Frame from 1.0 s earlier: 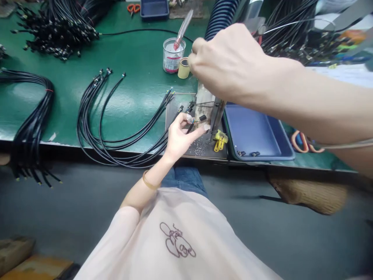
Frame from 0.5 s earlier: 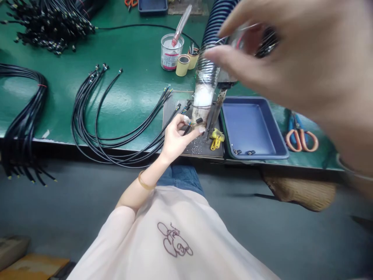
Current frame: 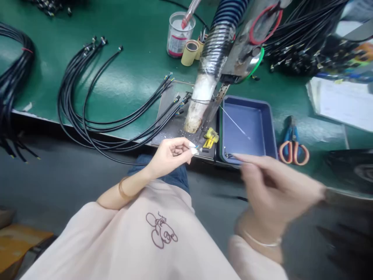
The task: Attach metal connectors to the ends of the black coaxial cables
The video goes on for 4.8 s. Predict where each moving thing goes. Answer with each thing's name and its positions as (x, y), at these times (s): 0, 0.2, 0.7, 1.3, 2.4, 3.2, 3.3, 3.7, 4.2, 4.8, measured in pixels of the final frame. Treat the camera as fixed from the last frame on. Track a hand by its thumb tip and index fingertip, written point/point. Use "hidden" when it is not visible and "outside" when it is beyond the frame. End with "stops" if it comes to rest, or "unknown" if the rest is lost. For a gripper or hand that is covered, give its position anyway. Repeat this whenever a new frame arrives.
metal connector with black sleeve: (205, 150) (204, 152) (202, 151) (201, 148) (201, 153) (200, 155) (199, 156) (200, 155) (199, 156) (200, 147)
left hand: (202, 152)/(191, 152) (202, 158)/(195, 156) (202, 153)/(195, 155) (191, 150)/(190, 154) (189, 157)/(186, 161) (189, 158)/(187, 158) (190, 160)/(187, 161) (189, 158)/(187, 161) (198, 159)/(192, 160) (196, 149)/(191, 152)
right hand: (228, 158)/(221, 156) (205, 153)/(200, 150) (201, 153)/(197, 151) (202, 155)/(197, 148) (205, 156)/(199, 150) (201, 159)/(196, 154) (199, 159)/(194, 154) (200, 159)/(200, 154) (203, 154)/(202, 153) (229, 154)/(236, 145)

